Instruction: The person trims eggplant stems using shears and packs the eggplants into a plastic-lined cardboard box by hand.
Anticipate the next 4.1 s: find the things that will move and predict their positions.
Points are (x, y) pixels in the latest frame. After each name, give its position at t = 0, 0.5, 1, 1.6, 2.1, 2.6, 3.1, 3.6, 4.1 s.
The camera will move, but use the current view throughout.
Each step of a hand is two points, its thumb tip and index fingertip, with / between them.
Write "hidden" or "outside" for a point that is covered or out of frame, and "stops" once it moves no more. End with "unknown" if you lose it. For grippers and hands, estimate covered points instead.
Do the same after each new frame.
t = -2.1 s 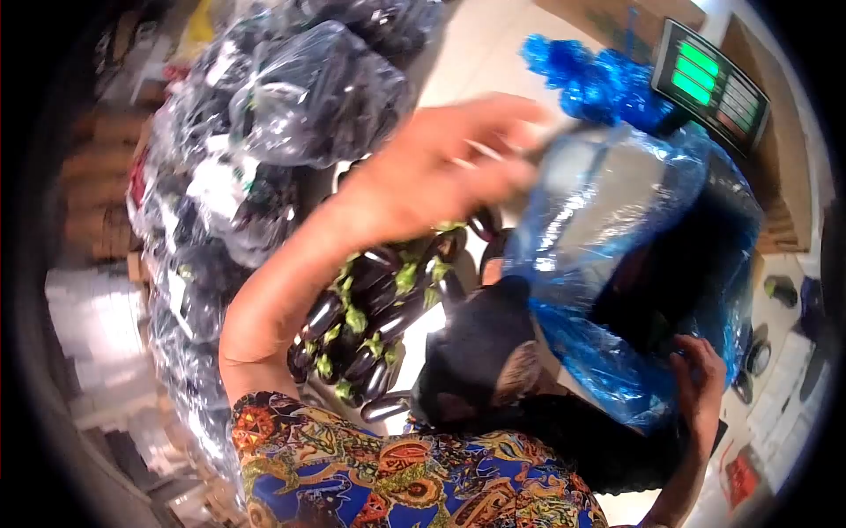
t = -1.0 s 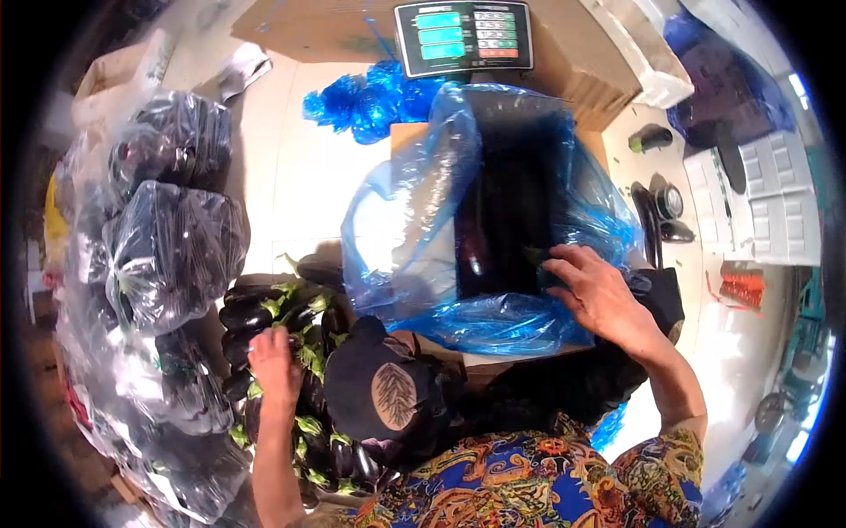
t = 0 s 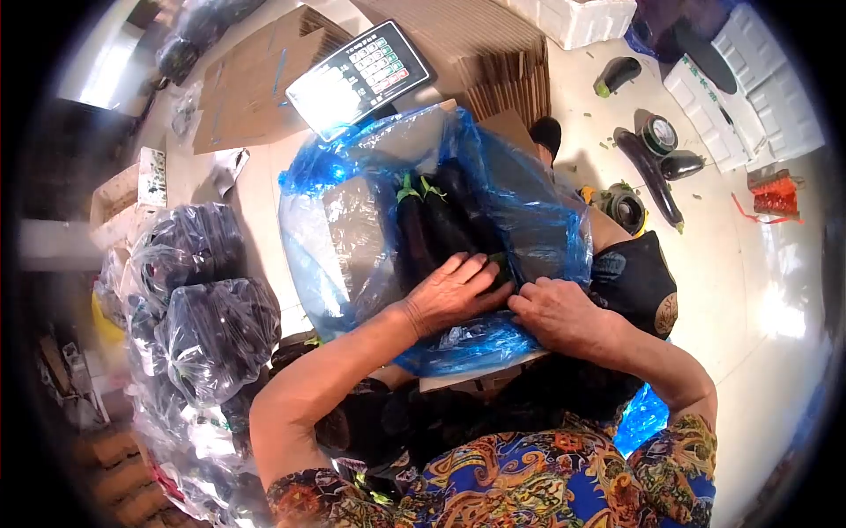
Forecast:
dark purple eggplant: (451, 235) (444, 238) (410, 240) stops
blue plastic liner bag: (436, 238) (444, 239) (403, 242) (403, 242) (416, 247) (419, 245) (399, 252) stops
left hand: (474, 293)/(501, 276) (477, 302)/(499, 286) (426, 250)/(429, 199) (365, 204)/(339, 156) (360, 195)/(321, 163) (357, 182)/(326, 157) (340, 189)/(320, 149) (267, 280)/(258, 264) (295, 353)/(288, 340)
right hand: (524, 320)/(522, 310) (534, 331)/(523, 321) (538, 178)/(536, 157) (525, 171)/(526, 147) (461, 153)/(469, 118) (456, 150)/(464, 114) (456, 193)/(439, 148) (498, 308)/(472, 286) (471, 279)/(442, 280)

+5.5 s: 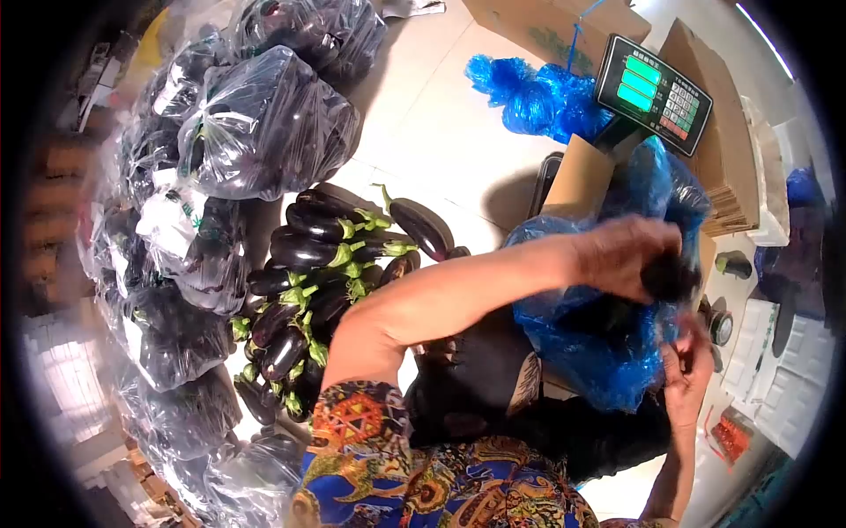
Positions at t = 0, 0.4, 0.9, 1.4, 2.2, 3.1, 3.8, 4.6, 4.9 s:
dark purple eggplant: (668, 276) (333, 131) (403, 248) (406, 243) hidden hidden hidden hidden hidden
plump glossy purple eggplant: (304, 251) (304, 251) (304, 251) (301, 239) (286, 178) (629, 297) (616, 283) stops
blue plastic liner bag: (615, 297) (604, 262) (604, 262) (604, 262) (630, 268) (625, 284) (610, 269) (614, 260) (613, 259)
left hand: (651, 301)/(677, 269) (372, 160)/(348, 105) (412, 264)/(421, 244) (334, 249)/(336, 247) (230, 191)/(186, 142) (659, 263)/(633, 203) (643, 243)/(616, 220) (625, 246)/(625, 230) (615, 253)/(636, 252)
right hand: (665, 355)/(676, 324) (717, 362)/(711, 340) (608, 321)/(605, 317) (601, 340)/(601, 323) (540, 358)/(554, 291) (576, 411)/(576, 382) (611, 356)/(615, 343) (620, 345)/(628, 320) (617, 347)/(618, 325)

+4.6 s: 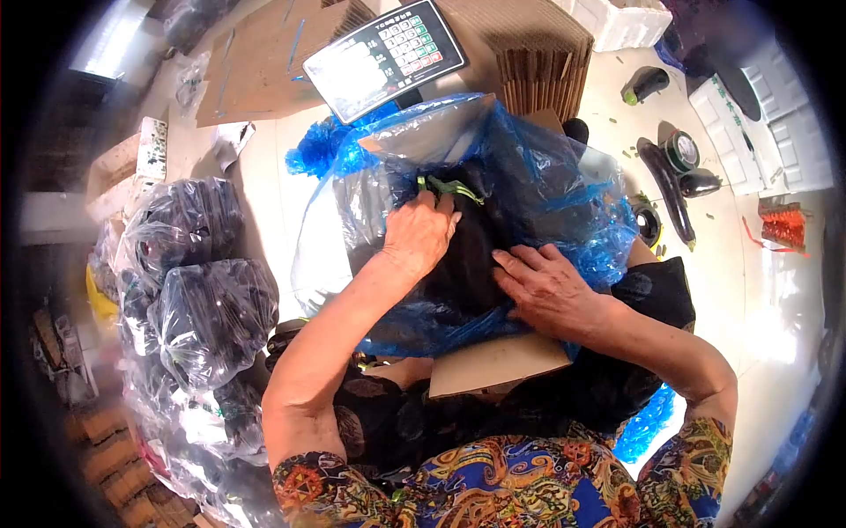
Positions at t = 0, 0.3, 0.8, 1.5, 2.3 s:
plump glossy purple eggplant: (456, 257) (458, 257) (472, 235) (470, 230) (442, 237)
left hand: (452, 214)/(445, 200) (443, 232)/(467, 209) (481, 271)/(506, 260) (481, 274)/(508, 256) (436, 256)/(453, 202)
right hand: (519, 303)/(506, 277) (520, 306)/(506, 285) (569, 313)/(569, 305) (498, 219)/(493, 203) (607, 151)/(600, 138)

